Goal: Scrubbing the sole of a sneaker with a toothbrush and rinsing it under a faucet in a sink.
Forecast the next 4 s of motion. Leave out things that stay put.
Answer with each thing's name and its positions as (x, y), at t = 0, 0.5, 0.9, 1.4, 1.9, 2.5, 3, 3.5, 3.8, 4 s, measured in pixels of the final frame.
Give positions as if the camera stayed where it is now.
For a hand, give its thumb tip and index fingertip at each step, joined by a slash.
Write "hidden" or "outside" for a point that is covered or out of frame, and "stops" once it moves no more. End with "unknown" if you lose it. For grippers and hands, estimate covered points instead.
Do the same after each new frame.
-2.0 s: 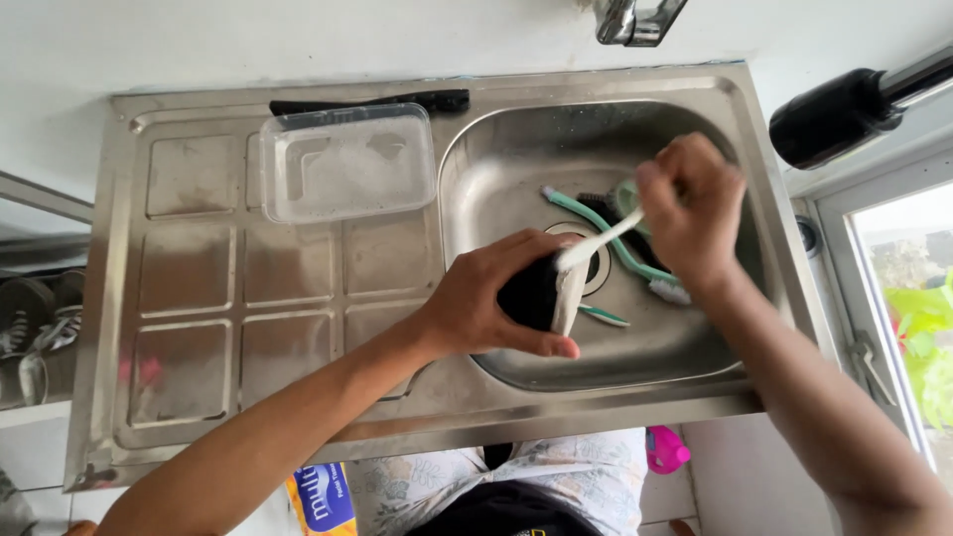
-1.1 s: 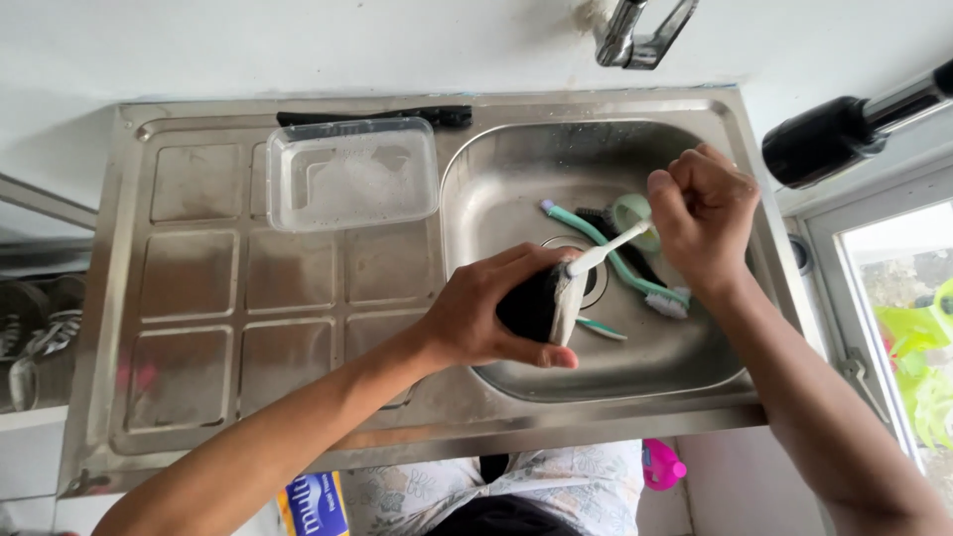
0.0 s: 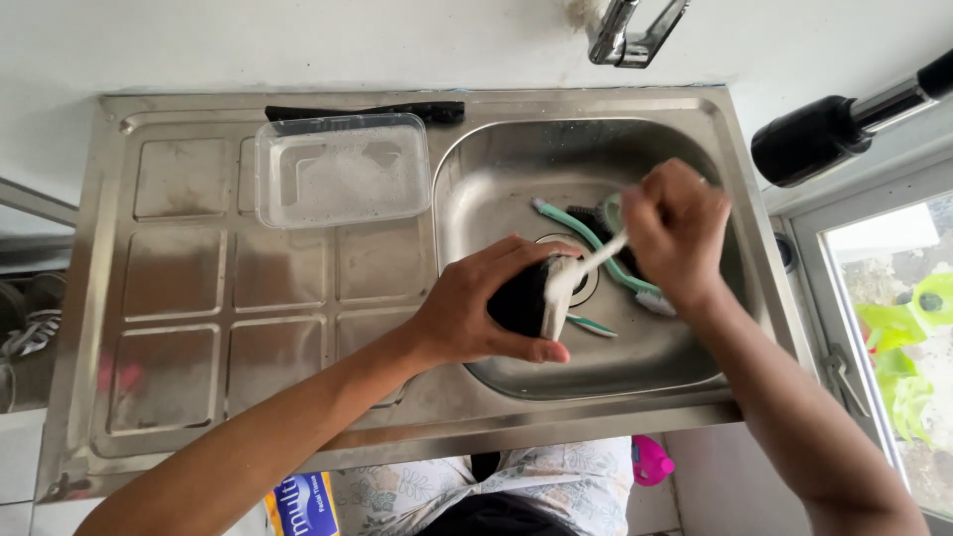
white toothbrush with green grip: (614, 246) (614, 237) (594, 251) (607, 245) (613, 235) (590, 248) (605, 220) (612, 217) stops
left hand: (564, 370)/(570, 251) (566, 367)/(575, 248) (549, 351)/(563, 253) (548, 335)/(573, 247) (554, 338)/(575, 242) (546, 328)/(568, 237) (542, 332)/(560, 225) (547, 338)/(566, 233) stops
right hand: (631, 190)/(647, 221) (628, 180)/(650, 218) (598, 199)/(617, 228) (612, 192)/(630, 226) (624, 183)/(641, 213) (585, 210)/(610, 223) (612, 176)/(631, 199) (625, 172)/(647, 199) (618, 178)/(635, 202) (625, 172)/(649, 198)

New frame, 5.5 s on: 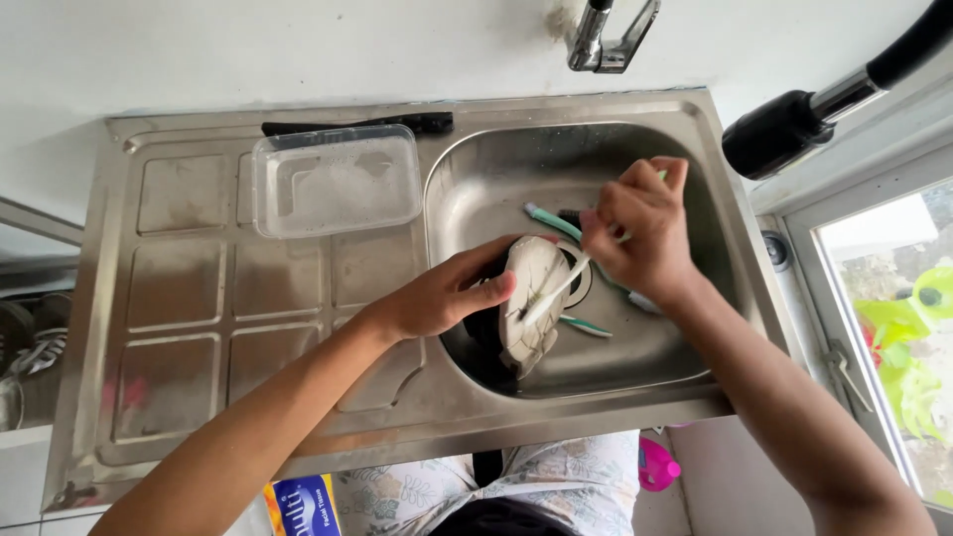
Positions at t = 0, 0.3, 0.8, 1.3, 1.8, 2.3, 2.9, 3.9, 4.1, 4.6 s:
black sneaker with white sole: (527, 304) (530, 301) (534, 303) (526, 287) (527, 288) (529, 285) (533, 288) (531, 283) stops
white toothbrush with green grip: (582, 261) (573, 259) (586, 263) (624, 203) (587, 237) (610, 219) (601, 234) (639, 195) (632, 206) (603, 231)
left hand: (526, 285)/(553, 240) (523, 280)/(544, 234) (534, 279)/(563, 236) (543, 215)/(570, 228) (544, 215)/(557, 206) (542, 216)/(559, 208) (548, 223)/(564, 214) (541, 219)/(564, 211) (546, 213)/(574, 205) (546, 213)/(571, 202)
right hand: (582, 212)/(613, 236) (574, 209)/(599, 229) (580, 209)/(615, 238) (636, 151)/(663, 179) (597, 182)/(624, 214) (620, 159)/(646, 194) (600, 185)/(631, 211) (654, 149)/(683, 176) (642, 153)/(668, 184) (604, 185)/(636, 213)

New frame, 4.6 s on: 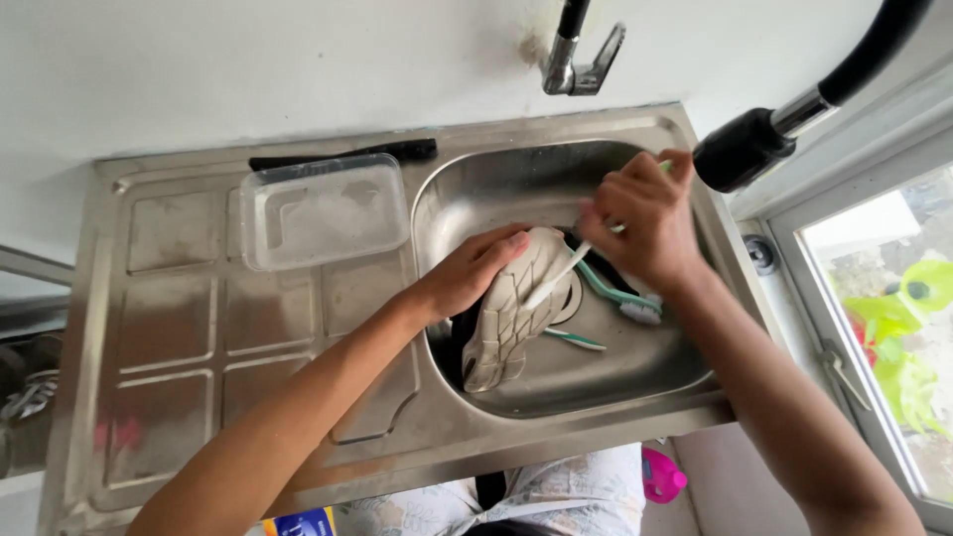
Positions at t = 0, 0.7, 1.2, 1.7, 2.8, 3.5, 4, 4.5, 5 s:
black sneaker with white sole: (514, 302) (515, 304) (513, 306) (510, 304) (528, 242) (527, 219) (524, 240) (505, 220) (506, 220)
white toothbrush with green grip: (585, 247) (614, 219) (607, 234) (587, 246) (571, 229) (579, 235) (574, 263) (585, 249) (575, 263)
left hand: (527, 234)/(552, 221) (512, 235)/(535, 227) (512, 232)/(548, 232) (510, 226)/(546, 222) (551, 322)/(496, 238) (505, 264)/(491, 207) (509, 263)/(501, 192) (500, 282)/(484, 208) (502, 279)/(486, 218)
right hand: (584, 203)/(616, 229) (617, 171)/(649, 193) (607, 183)/(638, 208) (584, 203)/(614, 228) (561, 222)/(573, 250) (566, 199)/(557, 210) (547, 232)/(571, 216) (587, 201)/(619, 220) (564, 219)/(595, 237)

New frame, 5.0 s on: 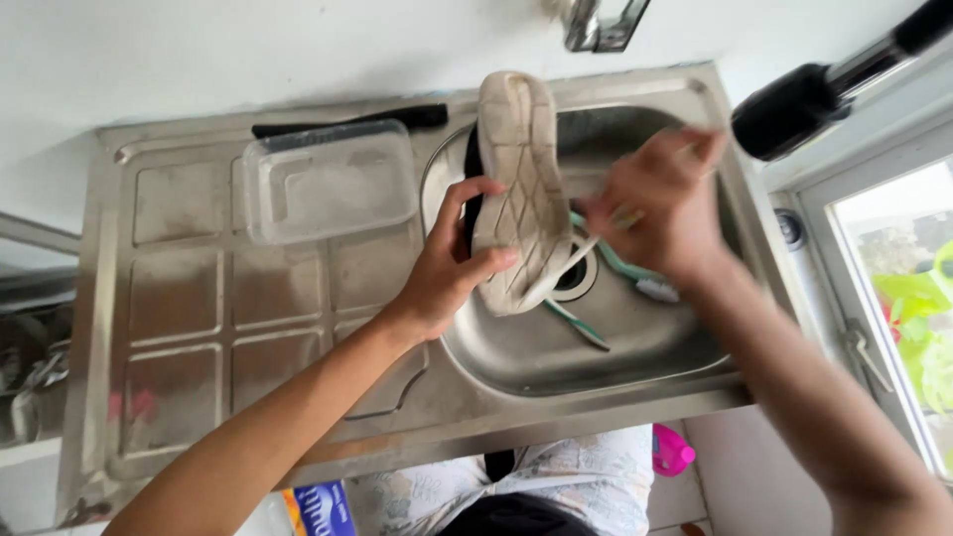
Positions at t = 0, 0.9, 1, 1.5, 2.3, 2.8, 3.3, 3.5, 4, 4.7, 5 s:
black sneaker with white sole: (520, 194) (523, 196) (533, 201) (525, 196) (527, 192) (515, 193) (530, 193) (533, 196) (531, 193) (544, 199) (545, 201)
white toothbrush with green grip: (593, 240) (591, 242) (591, 235) (579, 249) (595, 218) (593, 214) (592, 215) (573, 237) (573, 240) (615, 201) (616, 206)
left hand: (515, 256)/(498, 191) (492, 221)/(506, 194) (502, 226)/(515, 199) (498, 221)/(511, 195) (506, 231)/(514, 199) (501, 233)/(504, 192) (500, 244)/(508, 208) (509, 244)/(519, 209) (505, 243)/(517, 210) (512, 247)/(525, 214) (518, 237)/(531, 204)
right hand: (582, 193)/(614, 213) (591, 194)/(616, 217) (598, 184)/(615, 200) (567, 204)/(597, 226) (605, 164)/(631, 192) (598, 161)/(635, 190) (593, 164)/(621, 192) (570, 191)/(595, 217) (573, 195)/(599, 218) (623, 144)/(662, 172) (623, 151)/(659, 177)

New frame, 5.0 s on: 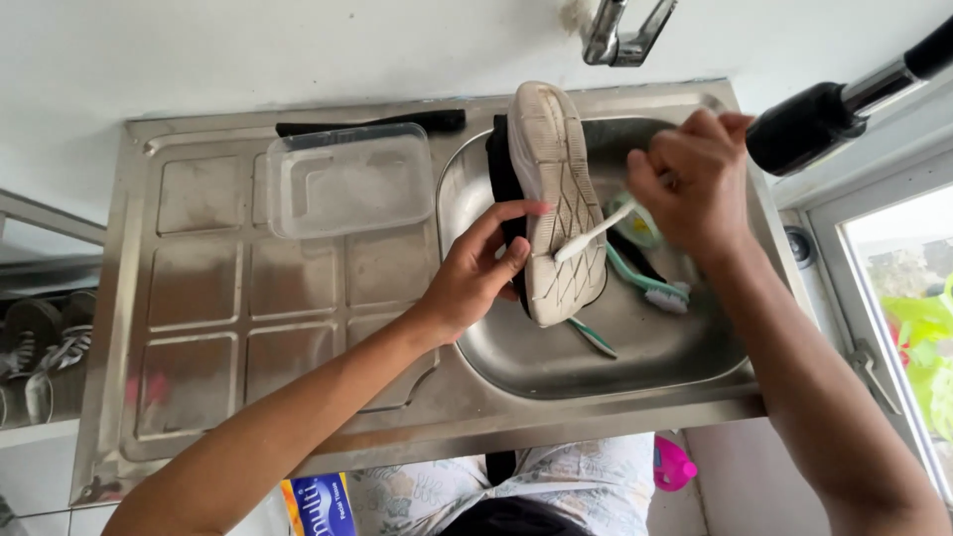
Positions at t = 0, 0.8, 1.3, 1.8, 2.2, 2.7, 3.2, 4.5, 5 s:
black sneaker with white sole: (554, 204) (536, 191) (557, 270) (547, 253) (536, 265) (513, 268) (523, 269) stops
white toothbrush with green grip: (622, 211) (627, 202) (607, 245) (612, 301) (584, 323) (583, 235) (598, 207) (589, 214) (581, 224)
left hand: (526, 239)/(539, 207) (512, 226)/(524, 198) (526, 228)/(554, 216) (484, 187)/(543, 218) (510, 214)/(530, 223) (486, 206)/(522, 185) (515, 245)/(524, 182) (512, 241)/(514, 185) (515, 245)/(516, 192)
right hand: (631, 157)/(666, 184) (630, 157)/(659, 178) (600, 195)/(581, 176) (585, 255)/(576, 264) (548, 291)/(579, 314) (582, 227)/(592, 233) (599, 200)/(603, 182) (592, 200)/(609, 204) (579, 215)/(594, 218)

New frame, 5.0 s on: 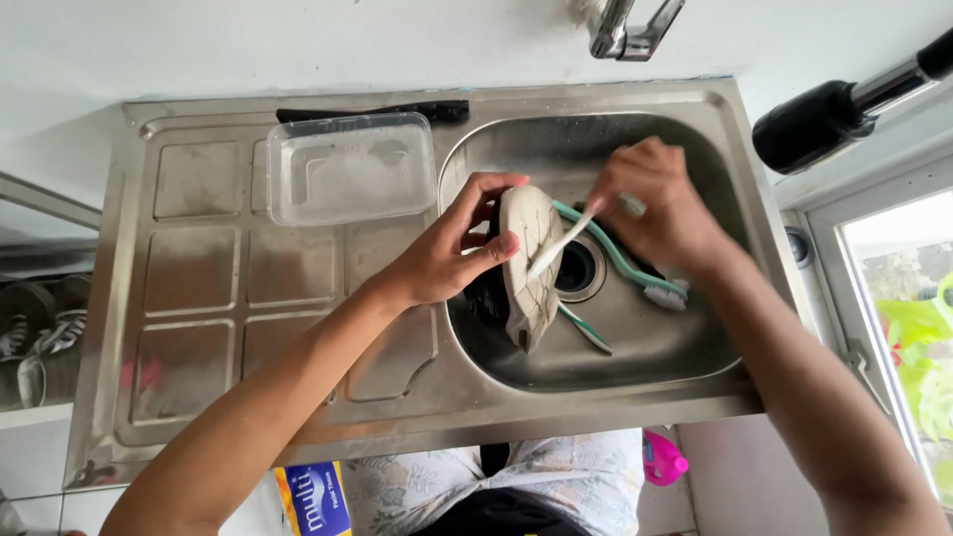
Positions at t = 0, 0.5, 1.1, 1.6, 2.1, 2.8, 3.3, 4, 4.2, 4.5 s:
black sneaker with white sole: (526, 264) (526, 267) (631, 277) (644, 285) (618, 276) (632, 279) (626, 269) (633, 284) (640, 286) (602, 278)
white toothbrush with green grip: (585, 219) (579, 227) (636, 100) (700, 168) (667, 268) (687, 252) (691, 250) (700, 203) (697, 196) (671, 178)
chrome faucet lever: (660, 24) (660, 24) (644, 42) (661, 61) stops
left hand: (518, 237)/(521, 184) (519, 231)/(534, 180) (637, 220)/(662, 195) (659, 220)/(680, 201) (634, 207)/(643, 181) (684, 198)/(675, 182) (655, 180)/(659, 173) (654, 230)/(676, 195) (636, 261)/(657, 197) (594, 298)/(622, 226)
right hand: (583, 209)/(599, 213) (578, 213)/(595, 218) (657, 72)/(682, 76) (695, 207)/(711, 185) (673, 241)/(667, 227) (704, 234)/(705, 221) (699, 219)/(695, 221) (690, 206)/(667, 218) (684, 195)/(664, 201) (669, 168)/(644, 162)

